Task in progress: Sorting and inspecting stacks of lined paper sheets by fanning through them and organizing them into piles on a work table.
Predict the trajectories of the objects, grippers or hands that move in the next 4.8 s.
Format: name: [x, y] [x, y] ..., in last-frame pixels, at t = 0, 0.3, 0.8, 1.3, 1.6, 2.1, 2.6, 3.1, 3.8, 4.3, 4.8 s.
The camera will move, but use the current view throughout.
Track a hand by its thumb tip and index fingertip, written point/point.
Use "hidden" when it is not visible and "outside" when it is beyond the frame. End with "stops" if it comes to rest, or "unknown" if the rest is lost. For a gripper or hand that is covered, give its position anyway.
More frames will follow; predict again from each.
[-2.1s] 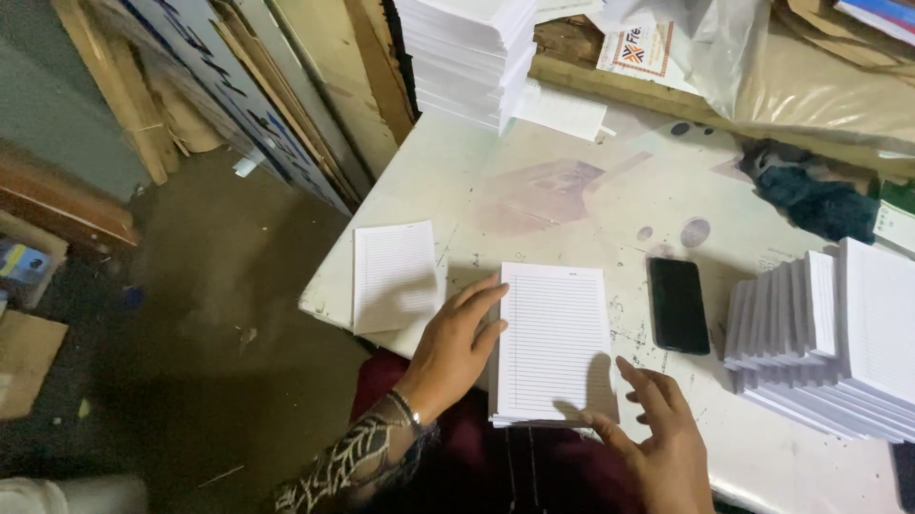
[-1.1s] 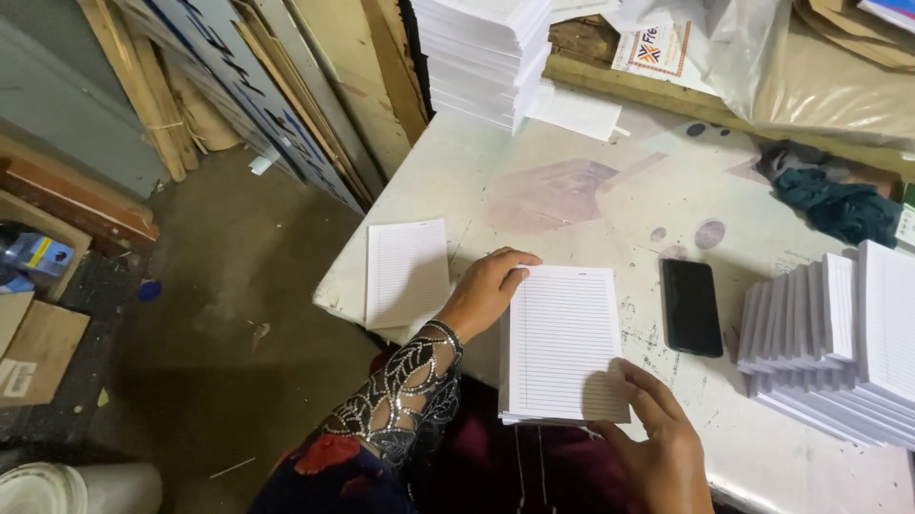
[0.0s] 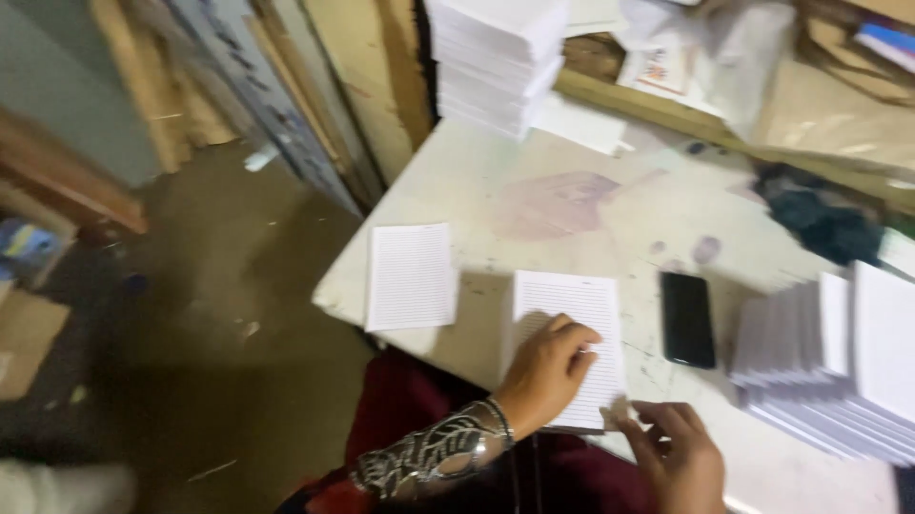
left hand: [589, 355]/[598, 343] [593, 356]/[601, 342] [595, 356]/[600, 344] [593, 352]/[601, 343] [592, 348]/[598, 338] [585, 341]/[593, 327] [591, 329]/[578, 300] [616, 354]/[584, 299] [609, 354]/[581, 300] [606, 355]/[580, 300] [603, 351]/[580, 302]
right hand: [622, 421]/[633, 411] [626, 425]/[629, 434] [626, 421]/[631, 436] [620, 416]/[638, 447] [606, 416]/[625, 435] [603, 422]/[619, 434] [615, 432]/[608, 434] [613, 446]/[602, 433] [612, 446]/[604, 438] [606, 435]/[609, 441] [602, 431]/[613, 443]

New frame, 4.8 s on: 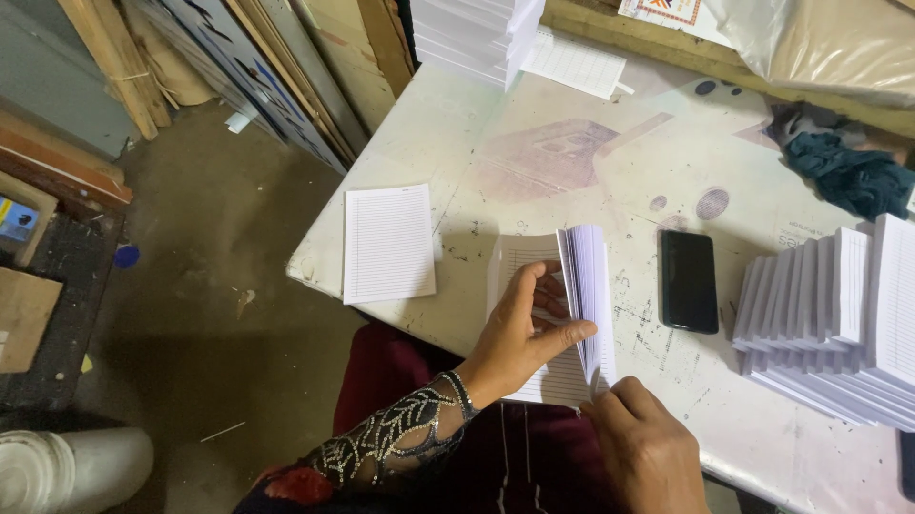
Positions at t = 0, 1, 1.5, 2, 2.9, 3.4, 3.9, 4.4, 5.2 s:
left hand: [590, 329]/[567, 274] [581, 321]/[557, 243] [564, 315]/[574, 300] [603, 330]/[565, 312] [561, 305]/[551, 282] [597, 322]/[566, 302] [595, 322]/[563, 306] [576, 311]/[557, 303] [597, 323]/[563, 308]
right hand: [590, 409]/[602, 421] [593, 401]/[602, 400] [591, 403]/[621, 418] [592, 409]/[603, 426] [588, 406]/[611, 416] [589, 408]/[604, 422] [590, 407]/[600, 423] [585, 409]/[604, 413] [589, 406]/[602, 422]

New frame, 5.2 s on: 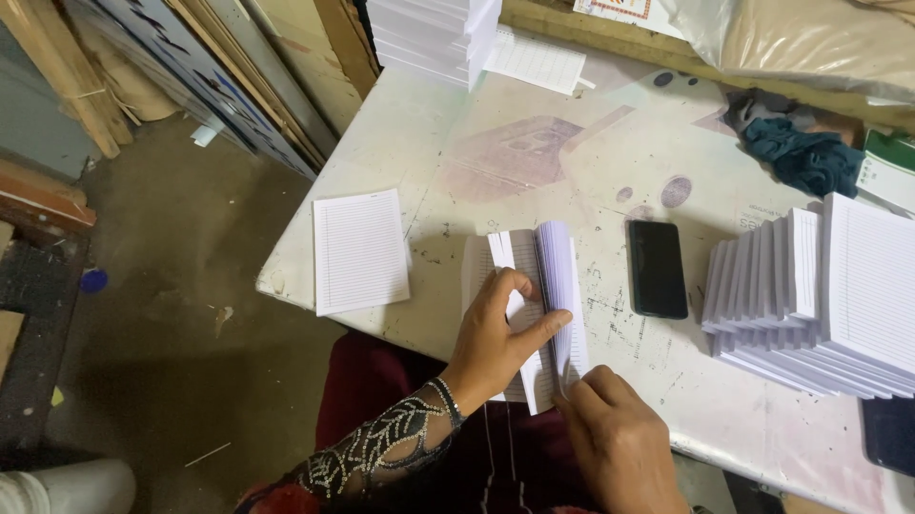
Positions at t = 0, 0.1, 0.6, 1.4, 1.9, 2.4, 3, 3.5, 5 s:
left hand: [563, 317]/[530, 304] [562, 315]/[530, 304] [550, 309]/[525, 303] [565, 317]/[529, 304] [559, 313]/[530, 303] [528, 305]/[515, 282] [566, 318]/[531, 308] [559, 313]/[531, 304] [559, 313]/[530, 307]

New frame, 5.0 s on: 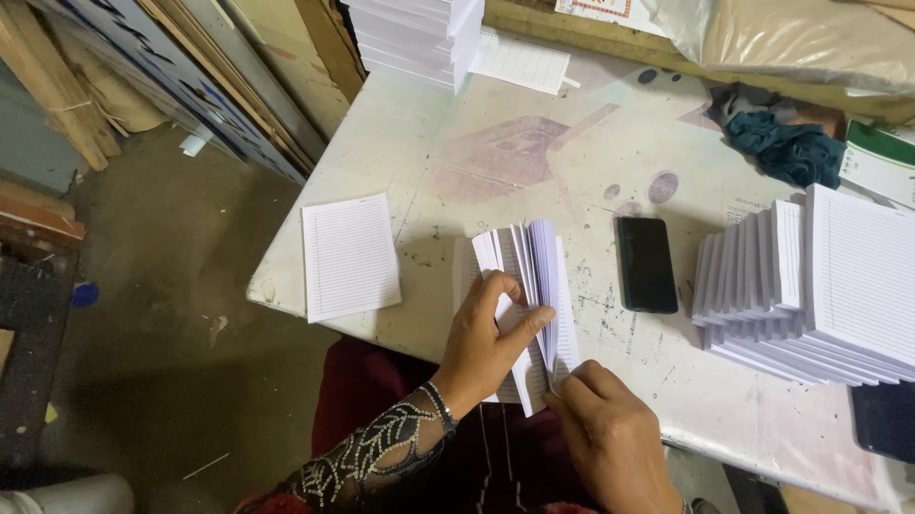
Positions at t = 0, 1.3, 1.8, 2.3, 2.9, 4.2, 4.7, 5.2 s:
left hand: [546, 312]/[517, 306] [550, 314]/[518, 307] [537, 307]/[514, 304] [510, 309]/[518, 274] [546, 312]/[519, 305] [549, 315]/[521, 302] [544, 311]/[522, 299] [537, 307]/[518, 301]

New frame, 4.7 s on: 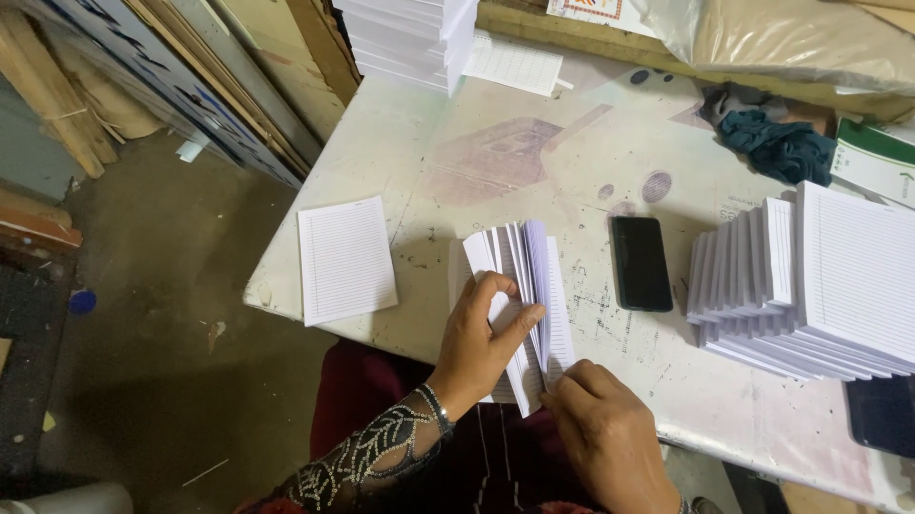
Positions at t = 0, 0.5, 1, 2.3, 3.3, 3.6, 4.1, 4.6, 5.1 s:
left hand: [538, 310]/[516, 299] [530, 307]/[512, 301] [507, 308]/[505, 263] [532, 307]/[510, 304] [540, 311]/[514, 305] [537, 308]/[514, 305] [509, 311]/[498, 284] [542, 313]/[515, 310] [538, 311]/[515, 309]

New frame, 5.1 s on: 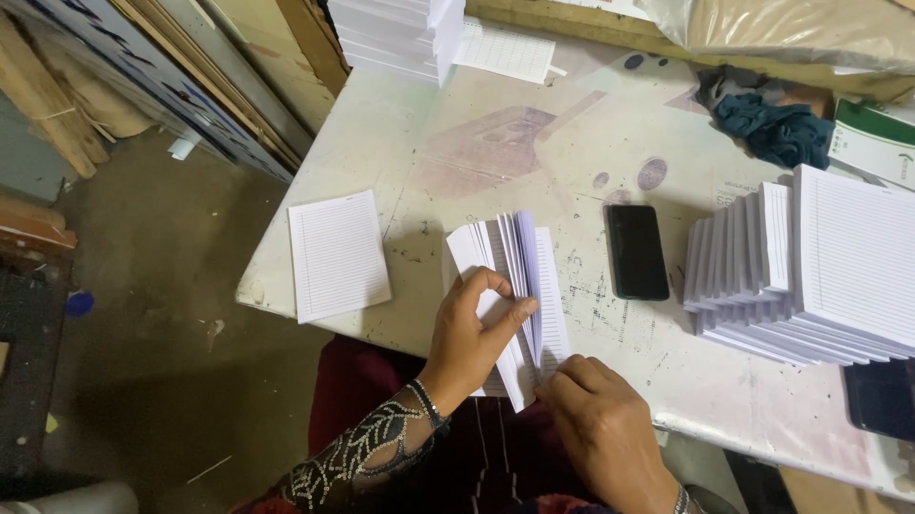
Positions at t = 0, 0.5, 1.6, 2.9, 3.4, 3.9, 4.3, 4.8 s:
left hand: [531, 304]/[508, 302] [513, 299]/[498, 304] [528, 302]/[505, 291] [532, 306]/[507, 304] [527, 303]/[506, 303] [501, 306]/[500, 270] [537, 308]/[509, 305] [532, 305]/[509, 302]
right hand: [549, 387]/[557, 405] [540, 384]/[559, 390] [547, 389]/[548, 401] [544, 389]/[551, 396] [543, 388]/[550, 396] [541, 385]/[559, 385] [548, 387]/[551, 397] [548, 389]/[546, 394]

